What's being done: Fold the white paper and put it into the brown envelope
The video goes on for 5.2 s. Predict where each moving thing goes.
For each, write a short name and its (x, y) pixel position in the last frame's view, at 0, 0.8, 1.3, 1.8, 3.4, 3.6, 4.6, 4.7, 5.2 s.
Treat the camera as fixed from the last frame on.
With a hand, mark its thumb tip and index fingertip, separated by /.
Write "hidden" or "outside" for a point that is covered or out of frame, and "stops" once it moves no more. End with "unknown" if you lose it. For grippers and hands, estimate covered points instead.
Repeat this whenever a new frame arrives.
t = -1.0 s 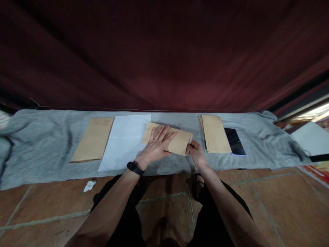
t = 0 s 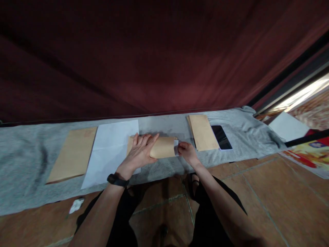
brown envelope: (152, 147) (154, 145) (154, 145) (154, 145) (160, 132) (160, 131) (166, 136) stops
left hand: (156, 158)/(158, 134) (156, 157)/(160, 135) (157, 158)/(161, 135) (158, 158)/(161, 136) (166, 145)/(163, 142) (165, 144)/(162, 141) (166, 158)/(169, 149) (165, 158)/(169, 150) (167, 159)/(170, 154)
right hand: (179, 150)/(178, 151) (175, 149)/(175, 150) (173, 150)/(173, 150) (172, 149)/(172, 149) (172, 146)/(172, 146) (173, 147)/(173, 147) (176, 155)/(177, 144) (176, 155)/(176, 144) (172, 155)/(168, 151)

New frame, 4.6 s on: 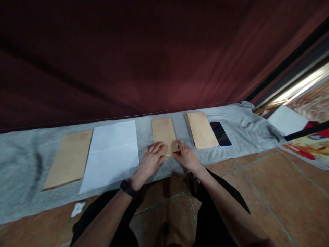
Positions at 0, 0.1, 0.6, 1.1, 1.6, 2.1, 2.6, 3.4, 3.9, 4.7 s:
left hand: (165, 158)/(168, 148) (164, 158)/(168, 150) (166, 159)/(169, 154) (168, 155)/(170, 153) (162, 151)/(166, 146) (172, 125)/(173, 118) (170, 142)/(172, 134) (171, 169)/(168, 152) (165, 169)/(161, 154) (162, 151)/(155, 138)
right hand: (175, 154)/(175, 143) (175, 154)/(175, 143) (171, 155)/(166, 150) (171, 154)/(168, 151) (163, 162)/(164, 149) (161, 163)/(164, 148) (165, 160)/(166, 149) (167, 162)/(166, 150) (173, 161)/(175, 147) (164, 160)/(164, 149)

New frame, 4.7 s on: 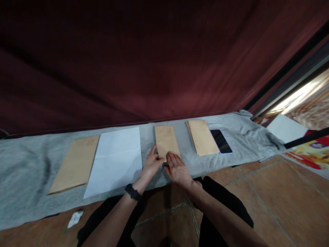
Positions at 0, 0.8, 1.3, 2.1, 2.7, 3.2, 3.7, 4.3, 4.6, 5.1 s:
right hand: (166, 167)/(166, 155) (175, 161)/(174, 164) (168, 174)/(167, 159) (172, 168)/(169, 159) (182, 159)/(176, 157) (171, 175)/(167, 162) (173, 179)/(170, 163) (178, 177)/(175, 162) (173, 180)/(170, 166) (175, 176)/(169, 165)

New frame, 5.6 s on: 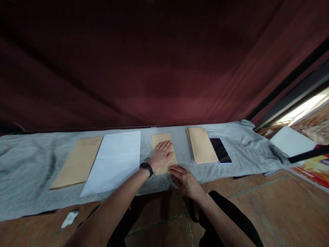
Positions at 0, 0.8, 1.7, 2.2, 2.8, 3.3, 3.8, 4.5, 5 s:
left hand: (171, 153)/(172, 145) (167, 192)/(168, 173) (159, 177)/(163, 175) (159, 175)/(163, 174) (156, 172)/(162, 168) (160, 168)/(166, 161) (158, 152)/(154, 145) (157, 154)/(156, 146) (175, 183)/(172, 165)
right hand: (173, 178)/(167, 172) (170, 184)/(169, 168) (174, 172)/(170, 167) (172, 172)/(168, 166) (180, 167)/(174, 162) (173, 166)/(167, 159) (174, 160)/(175, 159) (166, 186)/(163, 172) (171, 181)/(169, 168)

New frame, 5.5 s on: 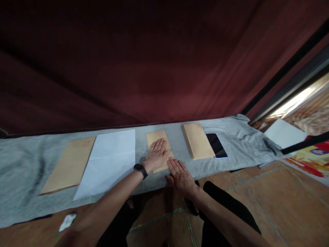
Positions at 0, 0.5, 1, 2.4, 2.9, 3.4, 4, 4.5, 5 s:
left hand: (167, 152)/(165, 143) (167, 150)/(169, 141) (170, 181)/(169, 164) (161, 192)/(158, 168) (161, 190)/(160, 169) (166, 186)/(162, 167) (167, 189)/(163, 168) (162, 180)/(162, 169) unknown

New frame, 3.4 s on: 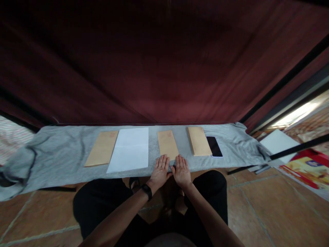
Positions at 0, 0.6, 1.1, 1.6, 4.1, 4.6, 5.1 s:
brown envelope: (168, 144) (168, 144) (168, 145) (168, 144) (172, 145) (197, 134) (200, 138)
right hand: (172, 166)/(177, 157) (170, 167)/(172, 157) (173, 166)/(176, 156) (172, 164)/(175, 155) (181, 157)/(179, 153) (208, 146)/(205, 142) (209, 148)/(207, 145)

